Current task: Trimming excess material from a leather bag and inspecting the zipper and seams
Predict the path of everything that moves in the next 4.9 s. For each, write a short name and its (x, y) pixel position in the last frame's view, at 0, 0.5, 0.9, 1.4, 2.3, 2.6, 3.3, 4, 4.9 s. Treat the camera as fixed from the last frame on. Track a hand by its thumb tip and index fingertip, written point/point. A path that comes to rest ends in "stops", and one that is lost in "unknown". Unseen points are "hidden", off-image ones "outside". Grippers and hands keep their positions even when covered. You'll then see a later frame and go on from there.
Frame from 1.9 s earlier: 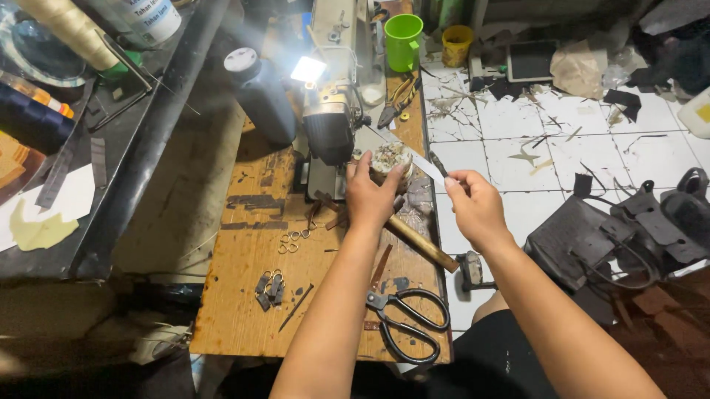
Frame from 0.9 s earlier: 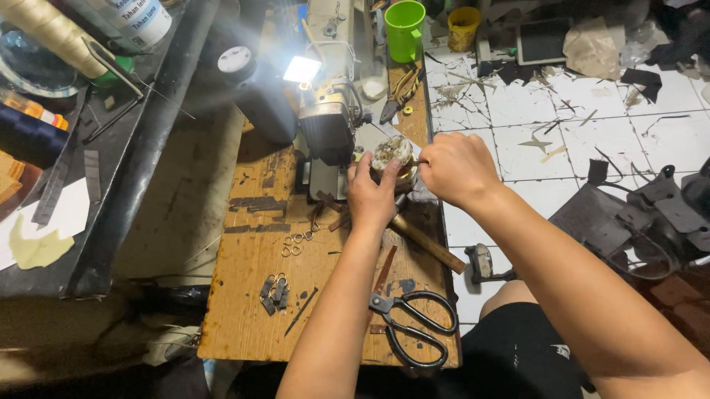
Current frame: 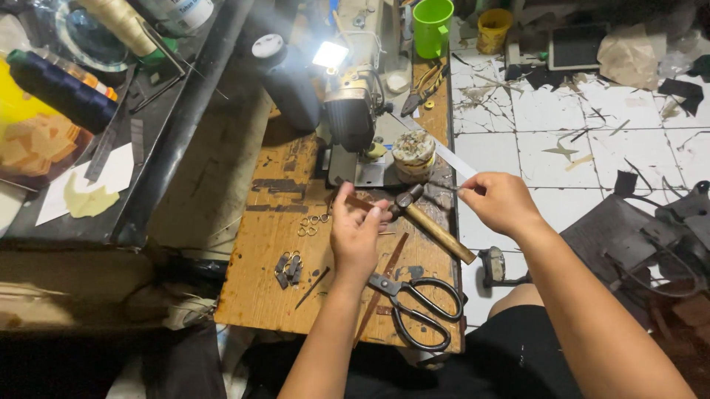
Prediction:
black glue applicator stick: (449, 187) (461, 214) (432, 284) (435, 296) (433, 311) (430, 310) (382, 345) (389, 336) (374, 356)
short brown leather strip: (361, 204) (366, 279) (389, 334) (390, 342) (380, 354) (381, 355) (350, 342) (358, 343) (357, 353)
left hand: (373, 212)/(351, 190) (376, 285)/(369, 276) (382, 331)/(381, 328) (383, 361)/(386, 345) (369, 372)/(367, 358) (366, 371)/(369, 359) (341, 354)/(337, 363) (347, 365)/(343, 367) (347, 354)/(350, 352)
right hand: (464, 192)/(462, 189) (451, 243)/(449, 232) (401, 315)/(413, 303) (402, 324)/(398, 307) (402, 346)/(403, 332) (402, 345)/(404, 333) (402, 358)/(394, 344) (398, 350)/(396, 336) (390, 375)/(388, 363)

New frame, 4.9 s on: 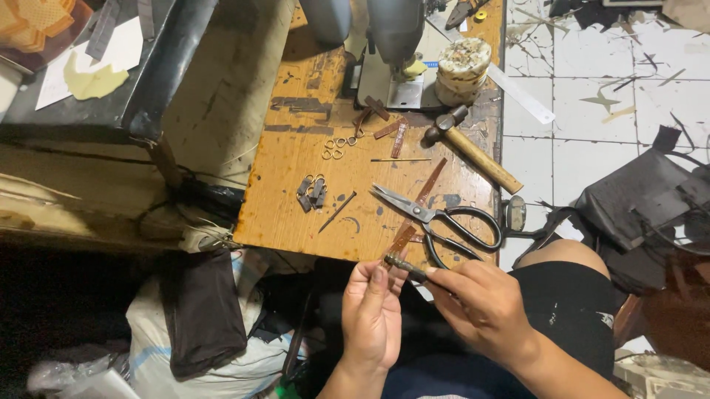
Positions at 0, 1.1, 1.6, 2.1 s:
black glue applicator stick: (413, 270) (412, 276) (485, 107) (466, 54)
short brown leather strip: (388, 270) (396, 270) (347, 247) (346, 238)
left hand: (378, 270)/(381, 270) (379, 256)/(386, 258) (319, 240)/(331, 237) (318, 235)/(327, 234)
right hand: (429, 290)/(428, 278) (420, 286)/(418, 272) (501, 131)/(492, 114) (474, 68)/(492, 39)

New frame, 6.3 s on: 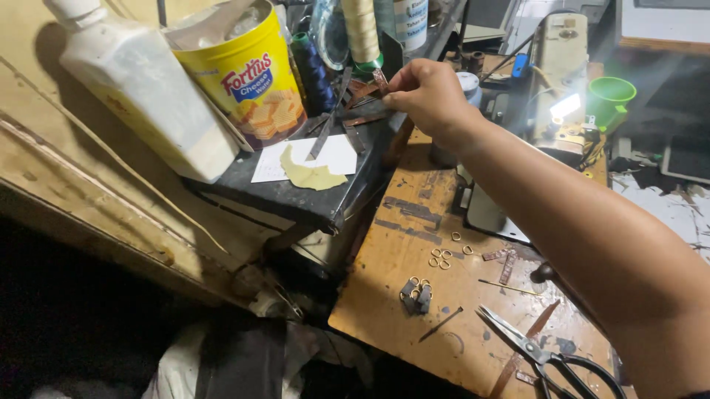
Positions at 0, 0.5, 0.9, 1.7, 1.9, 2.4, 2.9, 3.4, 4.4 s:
glossy brown leather strip: (507, 268) (507, 268) (507, 268) (505, 241) (505, 235) (374, 96) (364, 112) stops
small brown leather tab: (494, 255) (494, 255) (494, 255) (503, 262) (487, 232) (365, 93) hidden hidden hidden
pair of brass rings: (461, 243) (461, 243) (461, 243) (461, 243) (461, 243) (461, 243) (461, 243) (451, 240) (353, 167)
right hand: (384, 100)/(393, 93) (394, 93)/(399, 78) (434, 102)/(449, 111) (520, 259)/(506, 258) (507, 235)/(501, 229) (388, 101)/(380, 91) (456, 218)/(462, 226) (461, 238)/(450, 230) (353, 173)/(361, 162)

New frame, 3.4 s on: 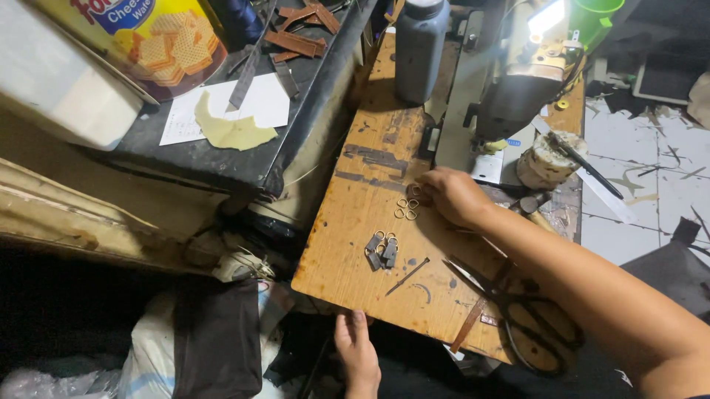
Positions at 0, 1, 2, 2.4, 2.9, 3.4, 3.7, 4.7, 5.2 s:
pair of brass rings: (416, 191) (281, 121) (257, 110) stops
pair of brass rings: (410, 209) (410, 209) (410, 209) (413, 206) (415, 201) (414, 198) (412, 200) (270, 97) (260, 97)
right hand: (427, 188)/(415, 180) (277, 130)/(284, 115) (392, 191)/(387, 183) (401, 213)/(401, 209) (423, 197)/(419, 201) (412, 208)/(421, 207) (418, 208)/(419, 210) (279, 93)/(259, 90) (267, 96)/(222, 83)

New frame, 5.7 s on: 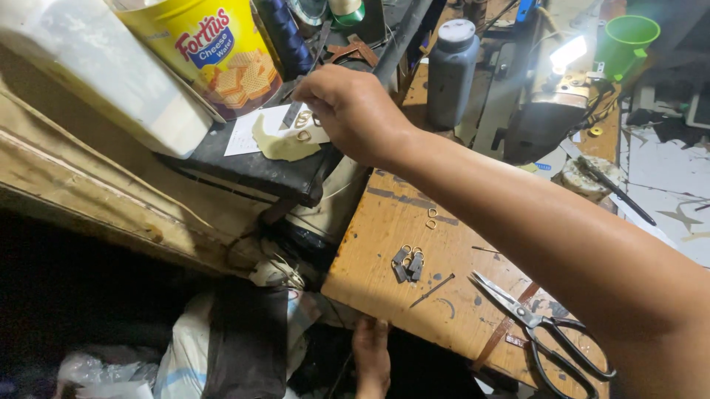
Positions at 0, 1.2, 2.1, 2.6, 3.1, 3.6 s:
pair of brass rings: (432, 218) (418, 215) (411, 232) (411, 232) (404, 234) (394, 193)
right hand: (307, 98)/(298, 97) (429, 215)/(412, 209) (439, 222)/(435, 223) (447, 224)/(437, 223) (412, 234)/(398, 232) (395, 202)/(395, 193)

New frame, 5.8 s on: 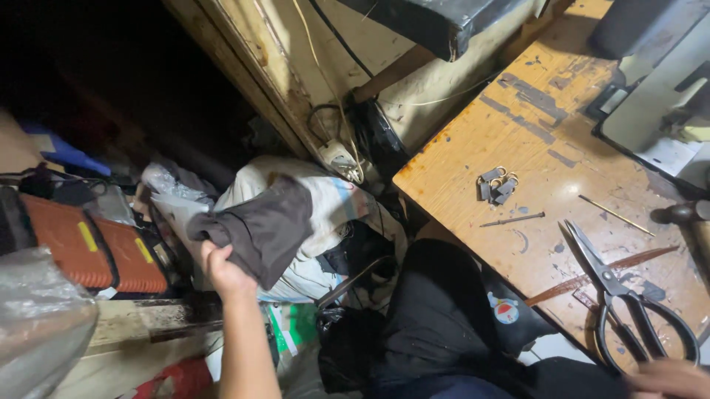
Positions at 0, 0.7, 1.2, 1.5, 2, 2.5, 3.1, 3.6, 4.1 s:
dark brown zippered bag lining: (257, 229) outside outside outside outside outside outside outside (416, 378)
left hand: (228, 250)/(222, 259) (302, 385)/(326, 308) (350, 395)/(364, 377) (346, 358)/(349, 369) (381, 308)/(353, 282) (455, 369)/(421, 316) (475, 380)/(435, 326) (408, 383)/(382, 317) outside/(367, 328)
right hand: (641, 396)/(624, 374) outside/(514, 349) outside/(583, 390) outside/(587, 379) outside/(579, 368) outside outside outside outside

